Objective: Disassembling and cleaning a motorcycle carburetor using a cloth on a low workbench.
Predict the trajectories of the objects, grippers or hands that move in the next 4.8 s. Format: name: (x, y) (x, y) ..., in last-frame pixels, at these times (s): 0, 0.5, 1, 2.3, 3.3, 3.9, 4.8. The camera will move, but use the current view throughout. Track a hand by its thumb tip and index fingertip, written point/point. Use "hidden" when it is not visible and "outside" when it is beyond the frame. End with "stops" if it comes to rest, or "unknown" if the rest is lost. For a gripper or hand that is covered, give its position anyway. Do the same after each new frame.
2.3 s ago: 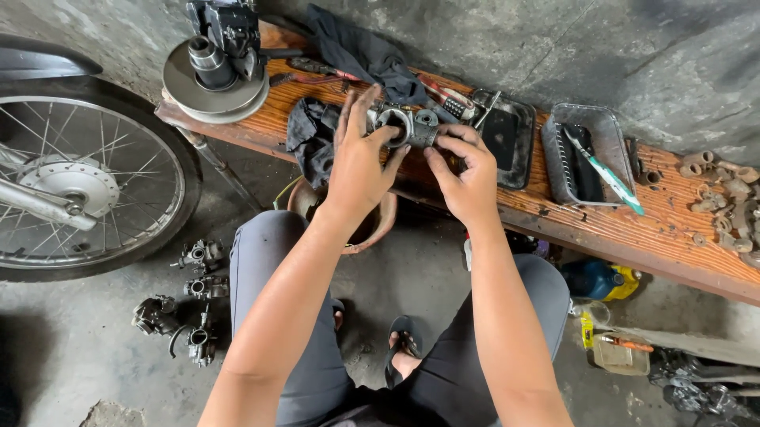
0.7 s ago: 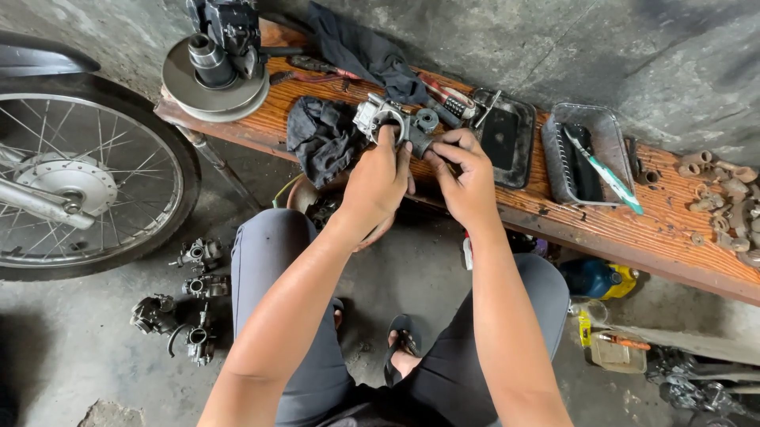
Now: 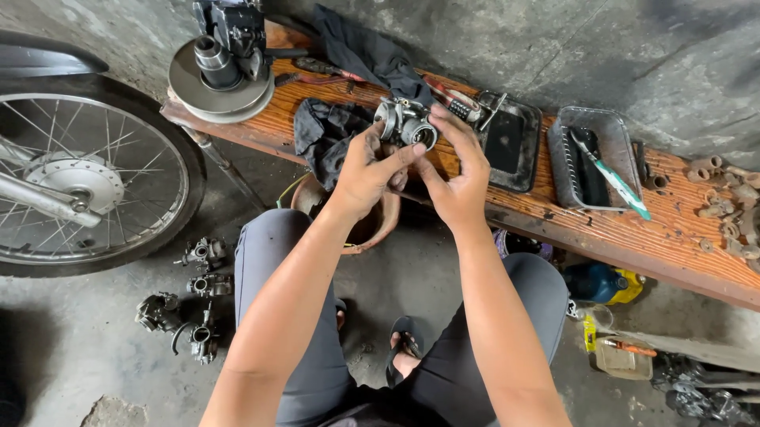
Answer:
silver carburetor body: (405, 123) (393, 127) (399, 126) (407, 126) (422, 118) stops
brass cylindrical throttle slide: (424, 138) (417, 139) (410, 140) (424, 146) (459, 127) (453, 130) (444, 136)
left hand: (419, 147)/(407, 137) (406, 139)/(396, 144) (393, 128)/(396, 145) (400, 120)/(403, 149) (427, 112)/(429, 120) (424, 112)/(428, 121) (421, 115)/(425, 136)
right hand: (411, 150)/(430, 119) (394, 156)/(405, 123) (400, 153)/(413, 122) (415, 154)/(431, 136) (458, 141)/(474, 119) (444, 141)/(466, 122) (434, 147)/(457, 126)

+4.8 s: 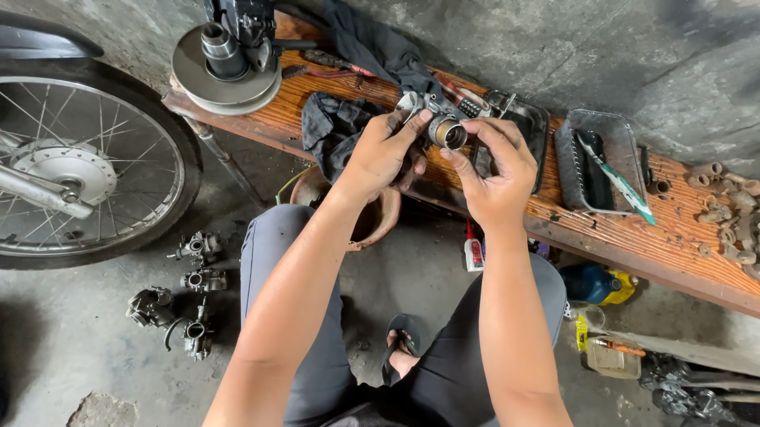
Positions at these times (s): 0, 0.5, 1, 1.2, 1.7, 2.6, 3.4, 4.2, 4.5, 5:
silver carburetor body: (425, 116) (420, 117) (417, 121) (416, 121) (420, 127) (428, 123) (418, 131) (407, 119) (368, 93) (356, 85)
brass cylindrical throttle slide: (451, 135) (447, 136) (435, 140) (430, 141) hidden hidden hidden hidden hidden hidden
left hand: (427, 113)/(429, 135) (424, 112)/(422, 138) (414, 119)/(417, 133) (431, 146)/(405, 118) (426, 151)/(412, 124) (420, 166)/(405, 83) (424, 145)/(396, 106) (419, 134)/(381, 96) (376, 110)/(343, 87) (351, 99)/(328, 81)
right hand: (440, 146)/(464, 126) (438, 147)/(457, 127) (428, 150)/(451, 123) (423, 150)/(449, 121) (432, 144)/(451, 129) (455, 141)/(456, 136) (474, 132)/(451, 149) (466, 124)/(438, 125) (486, 119)/(479, 106) (462, 131)/(458, 123)

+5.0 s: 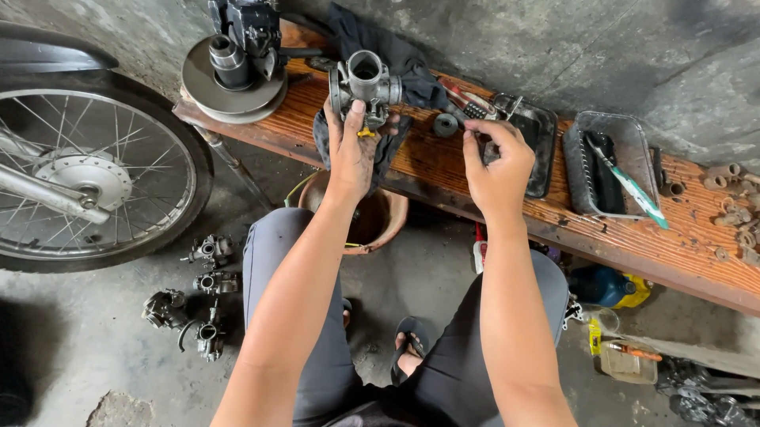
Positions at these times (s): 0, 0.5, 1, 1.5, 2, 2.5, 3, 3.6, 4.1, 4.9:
silver carburetor body: (363, 90) (394, 101) (398, 106) (417, 114) (429, 101) (444, 101) (475, 105) (477, 115) (472, 131) (436, 126)
metal coil spring: hidden hidden hidden hidden hidden hidden hidden (606, 160) (626, 142) (640, 121)
left hand: (358, 104)/(336, 86) (398, 123)/(364, 86) (404, 127)/(367, 91) (420, 140)/(380, 93) (432, 119)/(410, 111) (440, 112)/(421, 100) (469, 115)/(444, 95) (476, 132)/(452, 98) (473, 152)/(457, 106) (400, 100)/(395, 78)
right hand: (468, 134)/(464, 126) (449, 140)/(459, 119) (527, 140)/(531, 125) (428, 155)/(451, 110) (458, 140)/(467, 108) (590, 151)/(595, 136) (603, 180)/(608, 172) (603, 181)/(604, 175) (619, 153)/(635, 144) (628, 131)/(649, 124)

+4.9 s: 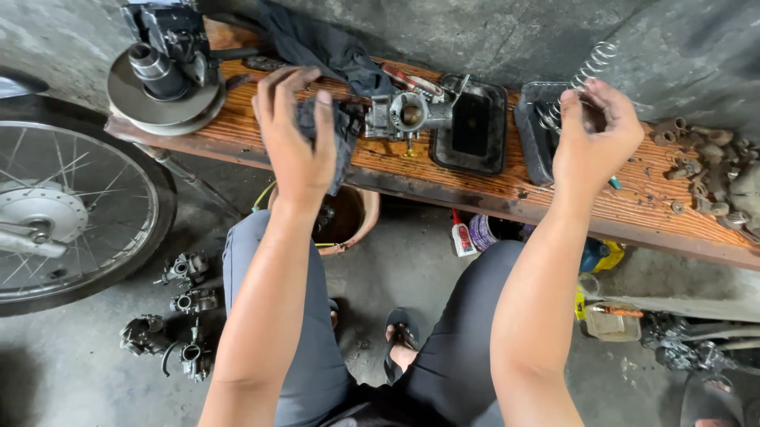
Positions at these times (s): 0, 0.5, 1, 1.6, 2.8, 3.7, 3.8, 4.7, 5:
metal coil spring: (578, 83) (419, 69) (355, 93) (360, 100) (361, 113) (365, 116) (366, 118) (349, 98) (362, 128)
small dark grey rag: (337, 133) (297, 133) (300, 119) (310, 116) (311, 137) (311, 139) (312, 138) (310, 134) (295, 118)
left hand: (327, 94)/(318, 71) (277, 124)/(263, 115) (307, 134)/(308, 131) (309, 134)/(315, 105) (320, 142)/(319, 109) (320, 141)/(316, 108) (320, 142)/(316, 109) (303, 127)/(305, 99) (284, 117)/(286, 88)
right hand: (568, 94)/(587, 85) (409, 97)/(421, 70) (340, 109)/(354, 86) (335, 116)/(356, 91) (349, 111)/(350, 104) (358, 123)/(360, 97) (357, 121)/(360, 107) (365, 99)/(366, 89) (359, 103)/(353, 91)

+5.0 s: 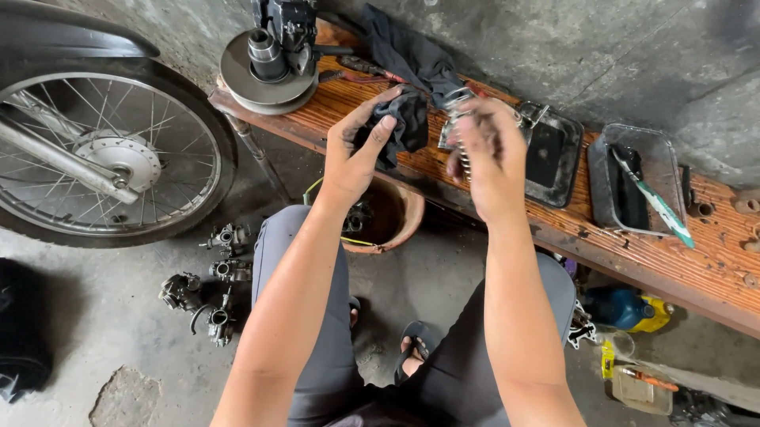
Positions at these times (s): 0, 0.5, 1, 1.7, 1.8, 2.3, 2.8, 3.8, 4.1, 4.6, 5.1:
silver carburetor body: (452, 128) (452, 128) (452, 128) (452, 128) (452, 128) (452, 128) (452, 128) (452, 128) (452, 128) (532, 136) (498, 129)
metal coil spring: (461, 142) (464, 135) (465, 136) (468, 131) (472, 127) (477, 137) (484, 129) (582, 143) (560, 155) (561, 147) (534, 96)
small dark grey rag: (400, 121) (415, 142) (414, 145) (426, 144) (428, 144) (432, 158) (442, 139) (446, 119) stops
left hand: (392, 119)/(400, 93) (425, 151)/(430, 119) (425, 150)/(432, 126) (429, 148)/(436, 123) (430, 149)/(436, 125) (429, 145)/(436, 126) (435, 129)/(434, 101) (436, 120)/(423, 83) (490, 150)/(490, 101) (492, 155)/(505, 113) (477, 147)/(468, 108)
right hand: (466, 119)/(460, 107) (436, 141)/(449, 113) (458, 131)/(457, 125) (455, 143)/(469, 112) (464, 136)/(471, 112) (474, 142)/(484, 126) (509, 131)/(519, 122) (641, 150)/(639, 148) (597, 155)/(596, 151) (566, 151)/(597, 146) (529, 142)/(593, 88)

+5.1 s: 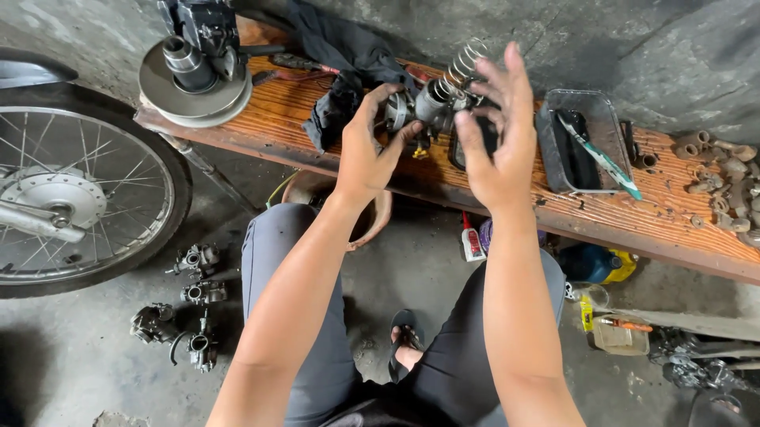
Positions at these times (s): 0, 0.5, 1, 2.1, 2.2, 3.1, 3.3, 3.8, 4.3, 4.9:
silver carburetor body: (416, 111) (383, 94) (407, 92) (438, 68) (437, 68) (416, 70) stops
metal coil spring: (461, 69) (395, 39) (433, 22) (454, 10) (454, 10) outside stops
small dark grey rag: (331, 114) (331, 114) (331, 114) (331, 114) (331, 114) (333, 106) (321, 115) (301, 161) (316, 151) (339, 153)
round grey carburetor cap: hidden hidden hidden (462, 131) (461, 129) (432, 113) (399, 107) (355, 109) (370, 118) (364, 108)
left hand: (416, 129)/(398, 90) (384, 110)/(356, 74) (418, 104)/(381, 84) (462, 72)/(413, 52) (458, 77)/(414, 50) (342, 100)/(340, 90) (348, 111)/(343, 95) (343, 115)/(349, 118) (331, 102)/(336, 89) (365, 103)/(363, 81)
right hand: (460, 117)/(510, 54) (420, 133)/(428, 105) (425, 151)/(439, 125) (457, 146)/(467, 123) (457, 144)/(469, 119) (438, 123)/(437, 96) (399, 124)/(411, 93) (349, 129)/(361, 91) (364, 126)/(378, 92) (366, 136)/(385, 94)

